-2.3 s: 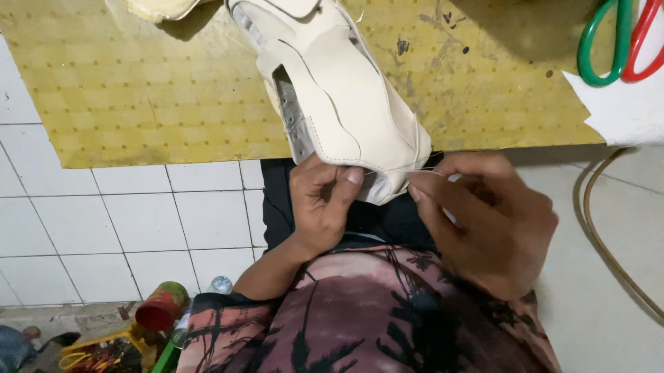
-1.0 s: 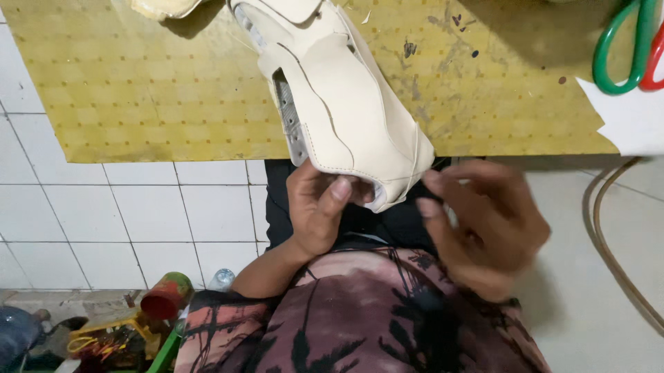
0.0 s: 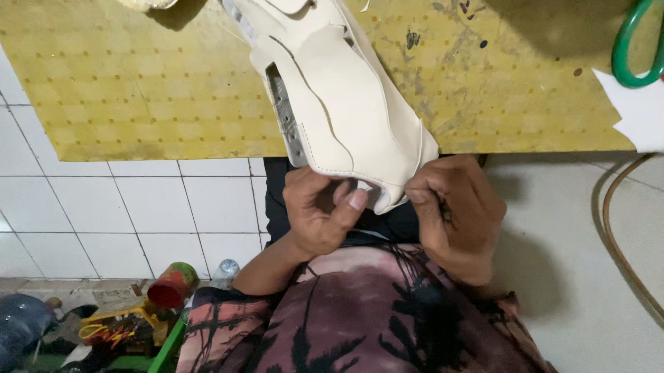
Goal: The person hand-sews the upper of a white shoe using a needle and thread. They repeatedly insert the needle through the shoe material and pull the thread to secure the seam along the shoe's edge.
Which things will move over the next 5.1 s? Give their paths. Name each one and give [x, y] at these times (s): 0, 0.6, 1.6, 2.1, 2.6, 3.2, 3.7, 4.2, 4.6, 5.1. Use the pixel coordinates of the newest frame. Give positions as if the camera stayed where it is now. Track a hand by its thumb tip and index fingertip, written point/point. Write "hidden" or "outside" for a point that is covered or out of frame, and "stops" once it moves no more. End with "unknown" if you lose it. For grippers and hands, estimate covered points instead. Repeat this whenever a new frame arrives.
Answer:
sewing needle with white thread: [405, 189] [406, 183] [409, 198] [387, 188] [386, 185] [389, 183] [382, 182] [384, 182] stops
left hand: [364, 185]/[350, 202] [381, 178]/[371, 183] [377, 194]/[368, 178] [379, 199]/[361, 179] [378, 200]/[358, 178] [380, 197]/[357, 183] [371, 190]/[353, 179] [371, 186]/[348, 178] [372, 186]/[348, 178] [371, 180]/[346, 176]
right hand: [420, 182]/[415, 191] [423, 180]/[422, 189] [431, 233]/[407, 194] [411, 200]/[398, 189] [408, 196]/[398, 185] [412, 199]/[398, 184] [407, 197]/[389, 183] [414, 198]/[390, 181] [413, 198]/[390, 180] [410, 199]/[397, 177]

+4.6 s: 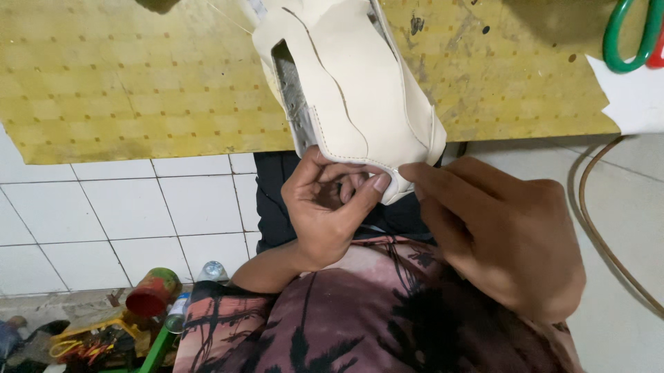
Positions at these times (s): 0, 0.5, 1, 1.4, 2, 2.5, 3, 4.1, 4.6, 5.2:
sewing needle with white thread: [399, 171] [400, 168] [402, 169] [400, 169] [395, 167] [392, 163] [393, 161] [412, 167] [412, 172] [404, 170]
left hand: [384, 177]/[359, 170] [383, 171]/[357, 168] [384, 190]/[385, 172] [376, 202]/[380, 170] [369, 200]/[382, 170] [363, 196]/[374, 174] [364, 192]/[372, 165] [368, 157]/[368, 163] [393, 172]/[393, 172] [394, 170]/[394, 171]
right hand: [430, 188]/[405, 170] [426, 189]/[411, 167] [428, 190]/[414, 168] [424, 191]/[409, 170] [415, 178]/[409, 172] [410, 173]/[402, 168] [415, 166]/[416, 189] [458, 170]/[458, 196] [456, 174]/[465, 214] [415, 171]/[443, 200]

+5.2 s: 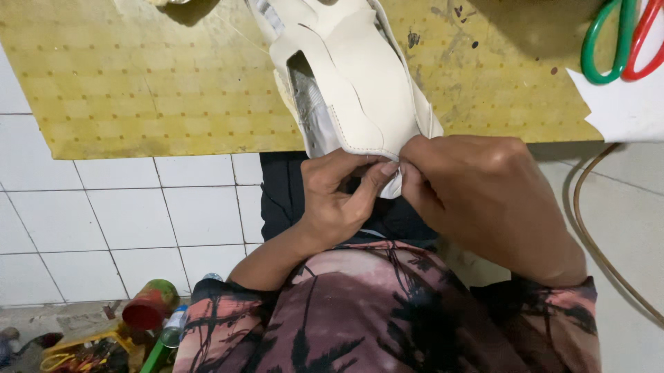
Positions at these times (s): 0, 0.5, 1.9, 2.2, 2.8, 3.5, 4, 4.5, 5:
cream-white sneaker: [351, 85] [354, 83] [351, 93] stops
sewing needle with white thread: [399, 163] [411, 161] [434, 179] [418, 167] [590, 167] [407, 185] [415, 184] [417, 182] [426, 174]
left hand: [390, 163]/[391, 164] [389, 163]/[392, 160] [394, 174]/[349, 129] [390, 176]/[356, 135] [302, 156]/[314, 180] [387, 179]/[363, 197] [390, 176]/[364, 197] [393, 178]/[359, 206] [389, 180]/[365, 194]
right hand: [410, 163]/[436, 189] [424, 166]/[441, 184] [439, 190]/[427, 186] [422, 176]/[429, 166] [590, 173]/[589, 162] [420, 177]/[417, 183] [431, 179]/[424, 186] [434, 178]/[427, 186] [435, 173]/[434, 169]

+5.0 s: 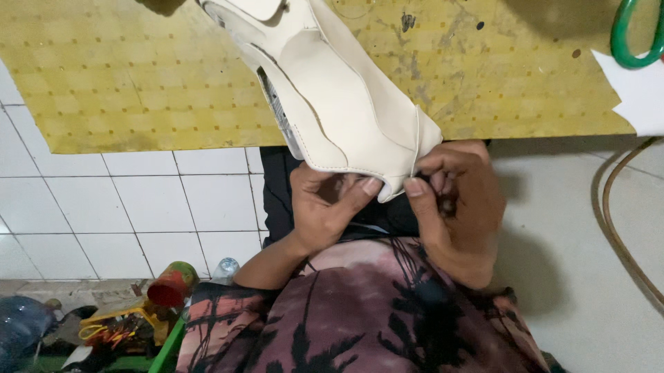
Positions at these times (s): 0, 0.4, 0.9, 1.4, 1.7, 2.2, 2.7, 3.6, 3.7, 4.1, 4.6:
sewing needle with white thread: [413, 175] [411, 184] [394, 182] [393, 179] [393, 177] [391, 175] [394, 177] [389, 169] [392, 168] [388, 168] [396, 164]
left hand: [375, 181]/[349, 195] [388, 198]/[375, 168] [379, 196]/[363, 168] [379, 196]/[363, 172] [380, 195]/[364, 169] [382, 196]/[370, 173] [384, 211]/[379, 172] [373, 191]/[382, 177] [371, 192]/[381, 176] [367, 190]/[382, 174] [343, 201]/[349, 201]
right hand: [421, 175]/[423, 170] [451, 225]/[425, 186] [418, 198]/[406, 183] [415, 191]/[403, 180] [417, 192]/[405, 178] [418, 193]/[399, 177] [425, 189]/[403, 178] [414, 183]/[402, 168] [413, 181]/[403, 168] [405, 174]/[402, 177] [412, 166]/[423, 185]

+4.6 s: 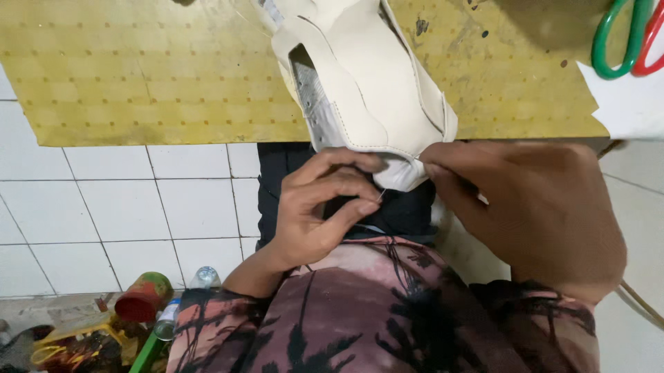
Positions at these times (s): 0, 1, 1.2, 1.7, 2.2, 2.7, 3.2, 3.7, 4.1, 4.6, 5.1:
cream-white sneaker: [361, 79] [363, 83] [362, 85] [359, 87] [362, 88] [358, 72] [352, 79] [335, 88] [344, 94] [354, 97] [347, 89]
sewing needle with white thread: [418, 160] [421, 164] [420, 166] [417, 171] [424, 182] [428, 167] [390, 178] [393, 170] [399, 168] [400, 163] [381, 178]
left hand: [373, 194]/[376, 194] [404, 168]/[404, 167] [404, 169]/[404, 169] [402, 173]/[401, 172] [401, 172]/[397, 169] [413, 195]/[406, 162] [393, 193]/[376, 197] [382, 187]/[374, 180] [396, 181]/[383, 175] [392, 171]/[382, 166] [373, 171]/[361, 165]
right hand: [435, 162]/[444, 180] [442, 164]/[460, 196] [448, 165]/[462, 195] [455, 166]/[466, 199] [434, 189]/[437, 171] [427, 170]/[462, 96] [408, 175]/[382, 159] [397, 167]/[388, 166] [406, 168]/[390, 161] [405, 159]/[393, 149] [399, 197]/[392, 180]

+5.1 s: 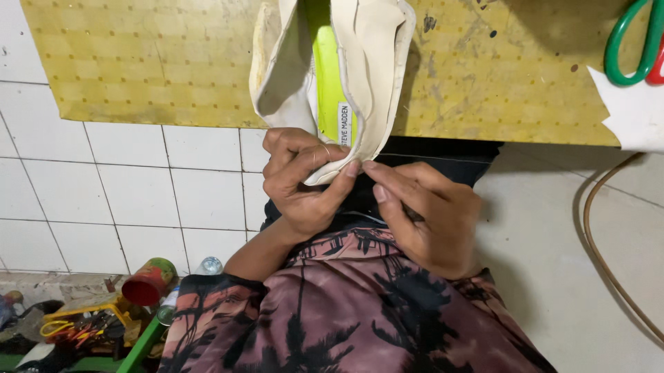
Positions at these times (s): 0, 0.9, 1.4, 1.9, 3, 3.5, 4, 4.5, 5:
cream-white sneaker: [334, 75] [337, 75] [335, 70] [334, 71] [345, 64] [347, 68] [351, 63] [356, 62] [347, 70]
sewing needle with white thread: [363, 164] [385, 156] [373, 150] [372, 147] [401, 151] [397, 144] [448, 152] [393, 175] [382, 144]
left hand: [357, 158]/[345, 151] [372, 152]/[368, 152] [365, 145]/[363, 153] [363, 142]/[359, 151] [366, 182]/[362, 187] [371, 149]/[371, 149] [377, 137]/[379, 129] [346, 126]/[336, 156] [302, 129]/[307, 167]
right hand: [380, 184]/[373, 165] [401, 164]/[384, 147] [390, 144]/[374, 145] [385, 136]/[374, 144] [403, 144]/[398, 147] [407, 143]/[403, 146] [470, 152]/[459, 166] [399, 204]/[412, 156] [386, 191]/[385, 160]

